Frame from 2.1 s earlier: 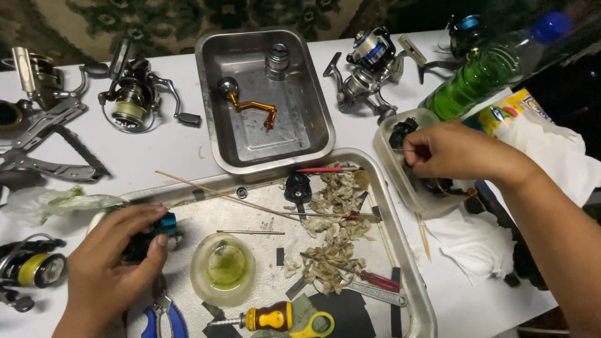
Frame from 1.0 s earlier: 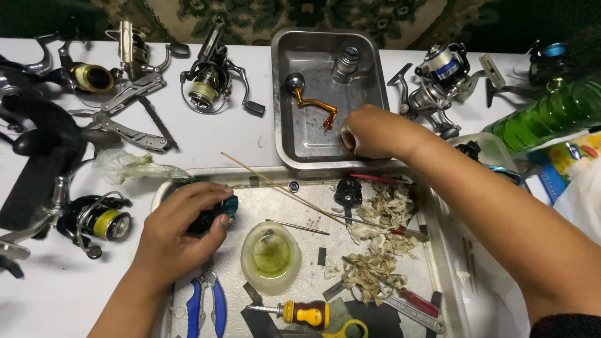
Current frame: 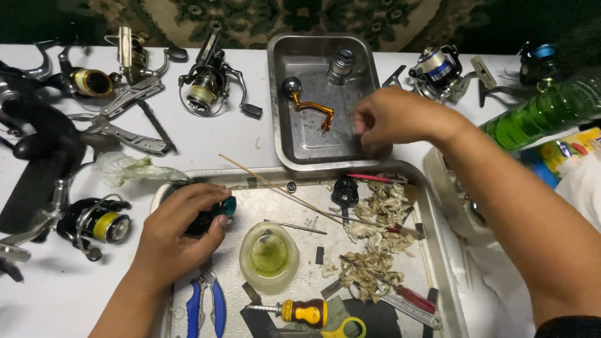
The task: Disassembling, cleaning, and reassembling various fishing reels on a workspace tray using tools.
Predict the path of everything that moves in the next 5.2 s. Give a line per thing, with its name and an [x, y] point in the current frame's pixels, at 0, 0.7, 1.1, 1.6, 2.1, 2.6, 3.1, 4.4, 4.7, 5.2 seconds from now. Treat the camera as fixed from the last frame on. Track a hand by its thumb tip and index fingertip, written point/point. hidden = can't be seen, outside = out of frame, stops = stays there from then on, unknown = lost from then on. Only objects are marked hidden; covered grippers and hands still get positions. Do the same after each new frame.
gold reel handle with round knob: [311, 105] [311, 105] [311, 105] [311, 105] [311, 105] [311, 105] [312, 104] [551, 215] outside outside
black and teal reel body: [217, 211] [212, 208] [210, 206] [211, 208] [217, 215] [212, 217] [211, 218] [212, 202] [302, 201] [492, 184]
left hand: [226, 217]/[226, 198] [220, 213]/[219, 196] [220, 216]/[214, 191] [218, 211]/[217, 196] [229, 214]/[230, 199] [225, 214]/[228, 196] [224, 216]/[226, 198] [216, 211]/[224, 184] [304, 211]/[315, 182] [471, 187]/[485, 181]
right hand: [370, 140]/[366, 136] [482, 184]/[471, 184] [480, 184]/[467, 185] [489, 163]/[475, 162] [334, 183]/[349, 163] [318, 170]/[332, 161] [325, 106]/[325, 103] [539, 225]/[537, 220] outside outside

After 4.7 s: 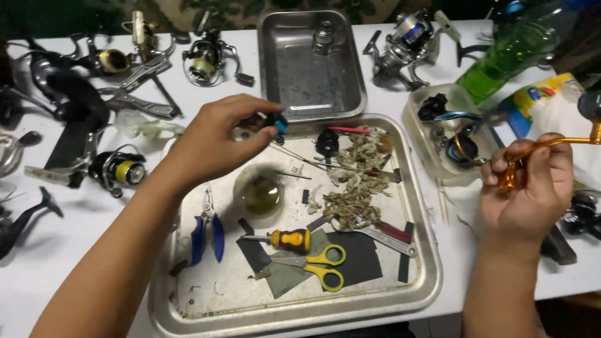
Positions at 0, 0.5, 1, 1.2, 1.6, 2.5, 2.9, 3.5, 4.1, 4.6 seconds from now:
gold reel handle with round knob: [549, 143] outside [590, 156] [570, 154] [561, 157] [555, 155] [550, 155] [563, 154] [563, 154] [576, 151]
black and teal reel body: [271, 123] [449, 125] [442, 138] stops
left hand: [274, 131]/[284, 110] [438, 129]/[452, 124] [439, 143]/[462, 124] [473, 142]/[478, 133] [485, 182]/[501, 140] [479, 166]/[497, 133] [473, 168]/[493, 131] [490, 166]/[501, 138] [486, 164]/[487, 150] [501, 176]/[522, 139]
right hand: [541, 146]/[542, 146] [596, 166]/[583, 166] [572, 163]/[576, 156] [553, 159]/[561, 155] [539, 162]/[553, 156] [525, 159]/[537, 153] [524, 160]/[540, 152] [534, 158]/[549, 150] [535, 158]/[552, 149] [540, 153]/[561, 146]

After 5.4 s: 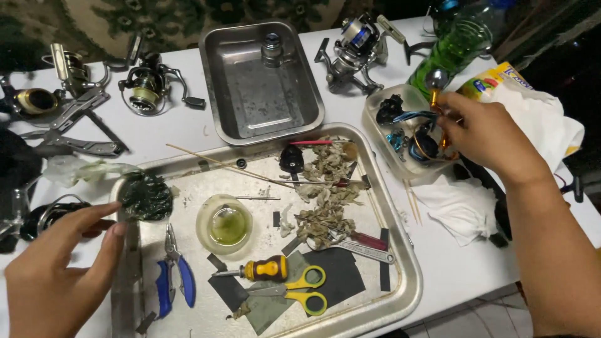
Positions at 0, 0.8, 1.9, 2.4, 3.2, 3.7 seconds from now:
gold reel handle with round knob: [438, 109] [414, 139] stops
silver reel spool: [271, 49] [271, 49] [388, 51] [411, 120] [390, 99] [380, 102]
left hand: [119, 226]/[113, 208] [155, 229]/[157, 215] [151, 236]/[151, 214] [148, 228]/[145, 209] stops
right hand: [445, 120]/[434, 104] [356, 61]/[358, 42] [402, 64]/[403, 4] [407, 129]/[403, 84] [380, 104]/[379, 68] [380, 103]/[384, 67]

